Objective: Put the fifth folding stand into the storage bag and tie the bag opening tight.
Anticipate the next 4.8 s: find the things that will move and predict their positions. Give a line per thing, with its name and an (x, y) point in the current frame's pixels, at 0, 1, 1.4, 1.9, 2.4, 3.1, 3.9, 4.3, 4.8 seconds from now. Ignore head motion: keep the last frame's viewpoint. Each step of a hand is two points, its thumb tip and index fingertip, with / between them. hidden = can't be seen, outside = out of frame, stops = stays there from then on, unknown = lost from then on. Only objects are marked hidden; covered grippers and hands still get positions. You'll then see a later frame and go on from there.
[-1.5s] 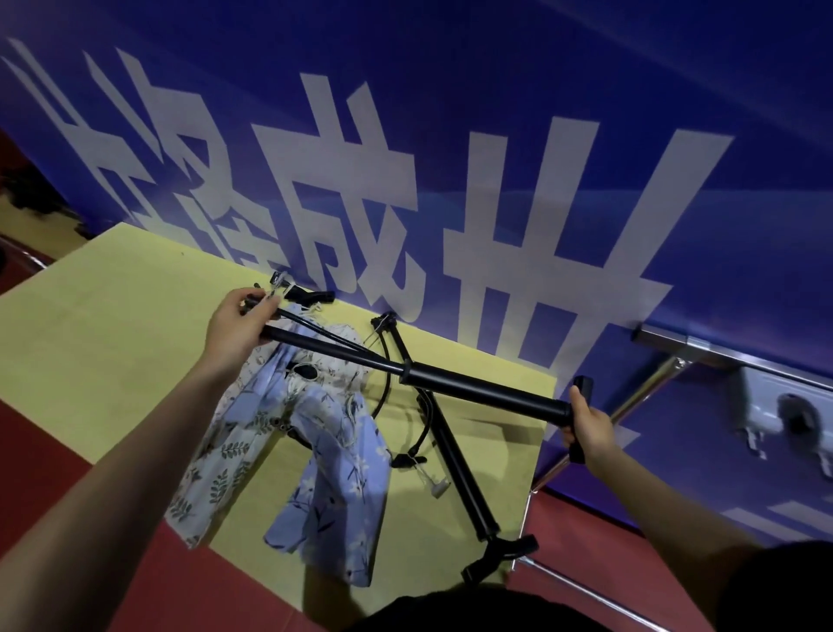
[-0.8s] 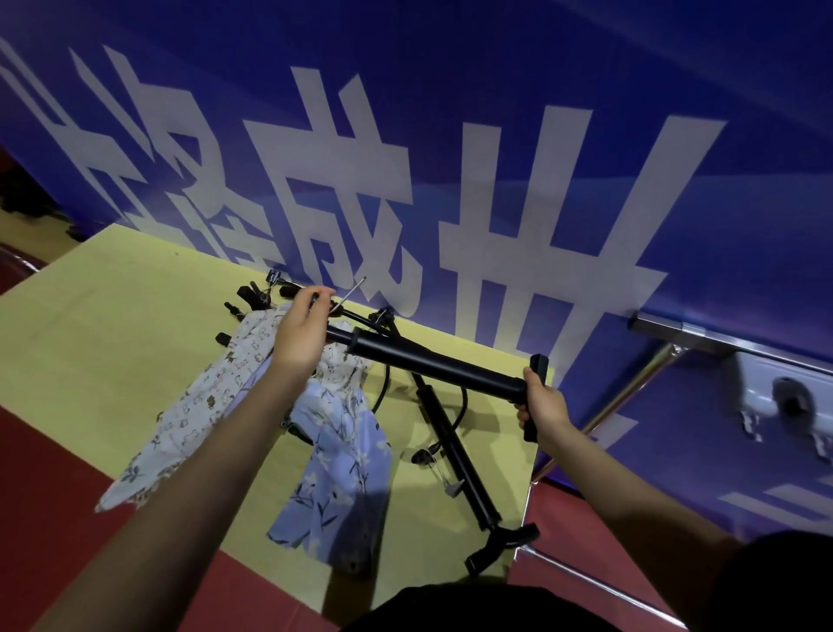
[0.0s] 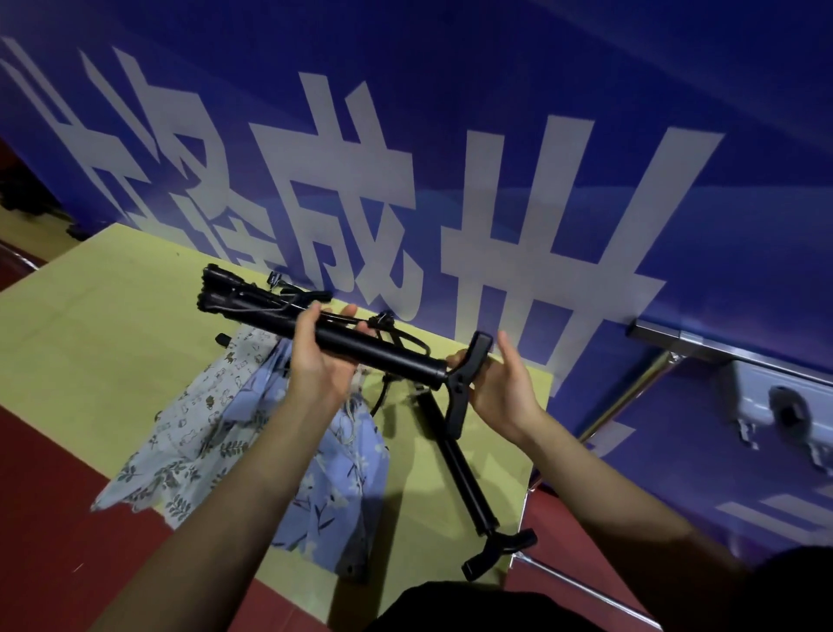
black folding stand (hand pump): (345, 341) (305, 370) (315, 362) (320, 356) (319, 352) (394, 357) (413, 360) (440, 356) (481, 428)
blue floral drawstring bag: (341, 489) (341, 489) (341, 489) (341, 489) (341, 489) (341, 489) (340, 442) (359, 376) (372, 441)
left hand: (325, 301)/(335, 309) (265, 311)/(286, 330) (279, 309)/(293, 327) (276, 310)/(301, 322) (271, 310)/(295, 320) (333, 365)/(341, 369) (310, 391)/(319, 393) (369, 330)/(357, 312) (360, 403)/(349, 413)
right hand: (495, 330)/(457, 359) (403, 367)/(409, 399) (396, 397)/(414, 430) (408, 392)/(428, 436) (420, 374)/(436, 405) (402, 362)/(413, 386) (423, 368)/(437, 388) (449, 365)/(467, 384) (495, 435)/(517, 452)

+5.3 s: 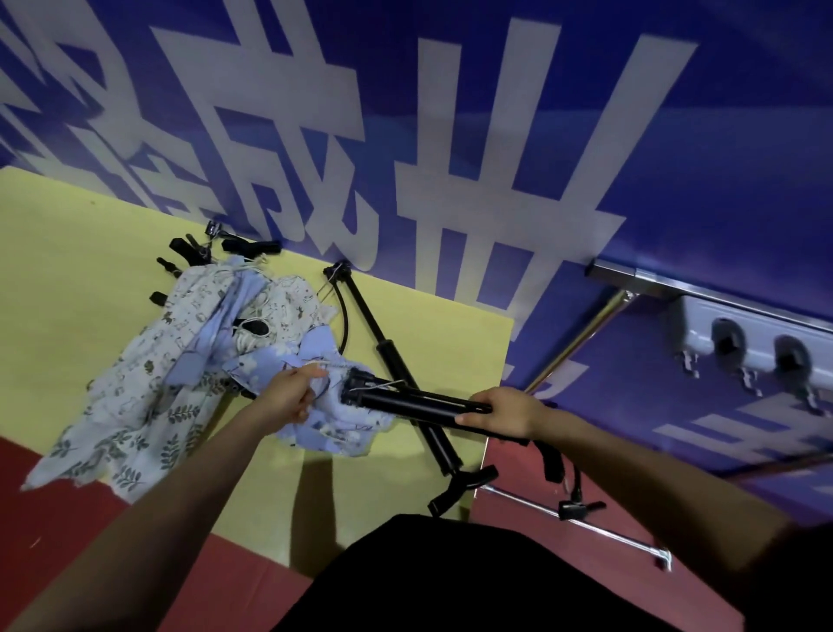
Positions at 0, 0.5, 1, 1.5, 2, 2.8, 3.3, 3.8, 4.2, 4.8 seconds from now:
black folding stand (hand pump): (442, 412) (430, 419) (450, 424) (437, 419) (416, 404) (394, 381) (395, 353) (345, 335) (316, 333) (365, 347)
blue floral drawstring bag: (325, 397) (322, 406) (326, 405) (339, 397) (353, 371) (349, 393) (360, 367) (321, 410) (330, 418) (363, 440)
left hand: (319, 373)/(323, 373) (322, 387)/(305, 380) (317, 419)/(304, 412) (323, 400)/(318, 411) (346, 383)/(355, 369) (369, 361)/(348, 347) (364, 328)/(343, 353) (328, 319)/(338, 335) (299, 323)/(325, 356) (355, 395)/(369, 374)
right hand: (454, 414)/(475, 425) (445, 424)/(458, 417) (461, 431)/(477, 429) (450, 428)/(466, 434) (413, 396)/(427, 422) (402, 378)/(403, 387) (406, 346)/(406, 344) (362, 319)/(347, 304) (368, 274)/(391, 268) (332, 276)/(345, 292)

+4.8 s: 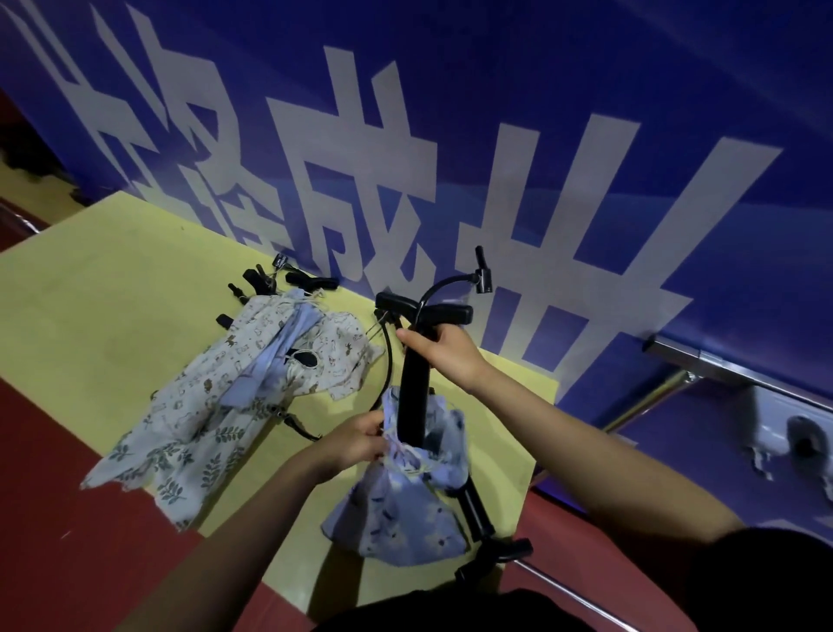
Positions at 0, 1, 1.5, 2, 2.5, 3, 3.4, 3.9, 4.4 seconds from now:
black folding stand (hand pump): (414, 397) (408, 375) (392, 394) (363, 405) (356, 387) (369, 367) (376, 348) (348, 322) (317, 297)
blue floral drawstring bag: (401, 493) (416, 433) (399, 464) (382, 460) (367, 446) (369, 426) (367, 418) (349, 389) (315, 368)
left hand: (397, 443)/(412, 423) (360, 284)/(360, 260) (345, 325)/(355, 348) (310, 341)/(323, 361) (300, 320)/(308, 353) (322, 312)/(316, 347) (328, 302)/(330, 335) (316, 223)/(348, 241) (232, 214)/(257, 194)
right hand: (392, 326)/(400, 341) (393, 374)/(396, 368) (428, 356)/(405, 345) (399, 377)/(402, 380) (409, 347)/(397, 343) (375, 323)/(381, 287) (366, 290)/(352, 277) (363, 258)/(338, 256) (314, 226)/(295, 211)

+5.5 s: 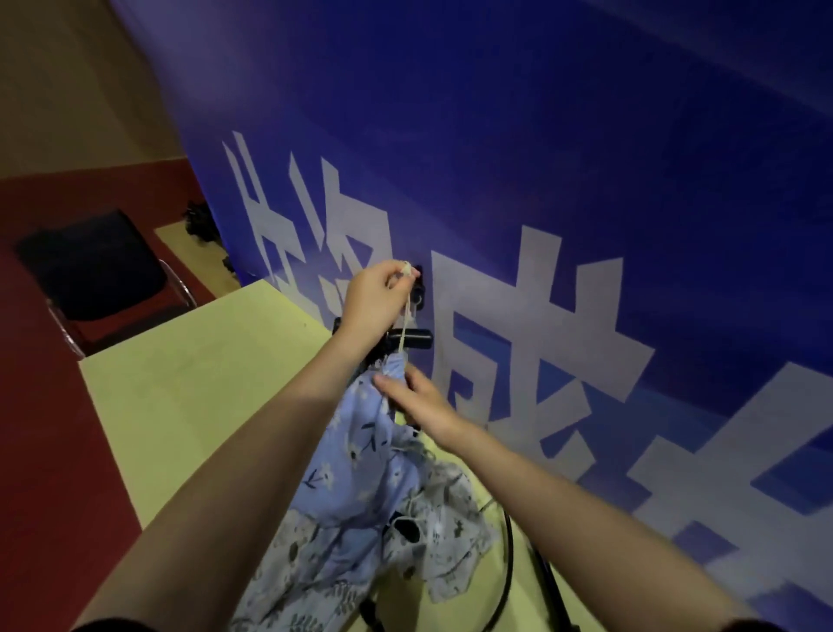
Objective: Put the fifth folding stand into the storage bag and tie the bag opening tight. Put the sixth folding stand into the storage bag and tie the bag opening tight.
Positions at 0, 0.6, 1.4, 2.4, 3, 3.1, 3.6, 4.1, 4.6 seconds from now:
black folding stand (hand pump): (388, 347) (314, 360) (375, 373) (396, 435) stops
blue floral drawstring bag: (354, 450) (326, 444) (338, 487) (324, 519) stops
white cartoon-print drawstring bag: (445, 528) (445, 528) (445, 528) (443, 529) (436, 504) (461, 475) (488, 457) outside outside
left hand: (407, 271)/(417, 274) (321, 297)/(318, 305) (334, 406)/(348, 410) (385, 498)/(344, 460) (378, 523)/(357, 462) (384, 520)/(360, 465) (390, 464)/(429, 494) (434, 514)/(483, 518) outside
right hand: (373, 376)/(378, 378) (353, 361)/(352, 372) (357, 381)/(350, 400) (462, 517)/(479, 503) (442, 469)/(444, 482) (472, 422)/(462, 426) (527, 404)/(503, 404) (621, 604)/(629, 596) outside

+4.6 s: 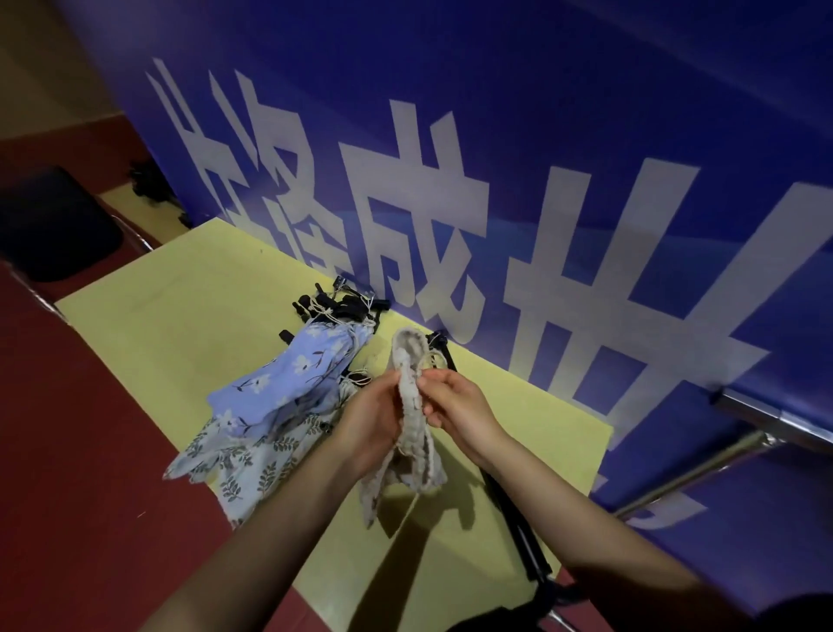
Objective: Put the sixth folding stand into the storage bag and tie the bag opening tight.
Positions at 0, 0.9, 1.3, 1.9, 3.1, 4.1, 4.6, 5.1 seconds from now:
black folding stand (hand pump) with white logo: (501, 495) (501, 495) (501, 495) (501, 495) (501, 495) (481, 399) (471, 354) (483, 355)
white cartoon-print drawstring bag: (409, 430) (281, 480) (261, 479) (278, 475) (358, 461) (393, 497) (368, 502) (368, 502)
small metal needle: (354, 461) (354, 461) (357, 457) (362, 452) (398, 469) hidden hidden hidden
left hand: (403, 374)/(431, 383) (213, 433)/(234, 437) (202, 437)/(220, 439) (238, 436)/(253, 437) (332, 418)/(351, 423) (376, 448)/(382, 454) (388, 370)/(393, 370) (363, 187)/(341, 174)
right hand: (417, 381)/(416, 384) (373, 417)/(370, 431) (360, 442)/(358, 443) (365, 456)/(361, 455) (406, 460)/(393, 459) (484, 451)/(493, 456) (490, 394)/(492, 417) (519, 396)/(515, 413)

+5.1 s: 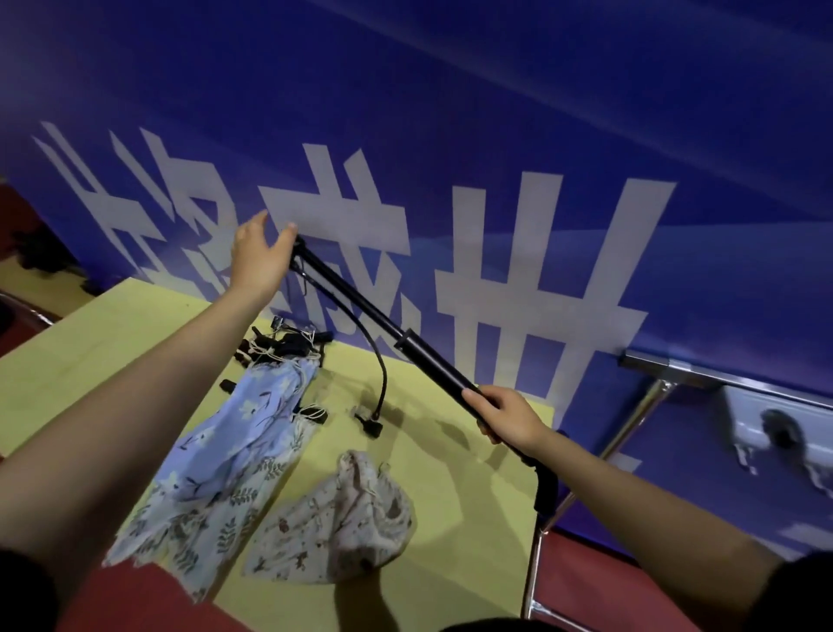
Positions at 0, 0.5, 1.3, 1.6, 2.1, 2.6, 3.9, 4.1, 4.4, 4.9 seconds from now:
black folding stand (hand pump) with white logo: (427, 361) (432, 390) (443, 395) (438, 396) (402, 321) (344, 349) (326, 389) (329, 387) (335, 390) (337, 384)
left hand: (289, 222)/(267, 214) (319, 275)/(320, 293) (384, 311)/(382, 301) (341, 314)/(342, 298) (377, 281)/(398, 287) (323, 306)/(341, 302) (279, 328)/(296, 324) (278, 328)/(304, 332) (291, 323)/(303, 331) (355, 355)/(360, 365)
right hand: (464, 391)/(465, 408) (471, 424)/(484, 450) (445, 393)/(455, 422) (437, 388)/(445, 418) (390, 315)/(400, 342) (395, 369)/(383, 382) (390, 442)/(392, 450) (392, 435)/(384, 449) (408, 419)/(401, 444) (416, 402)/(412, 399)

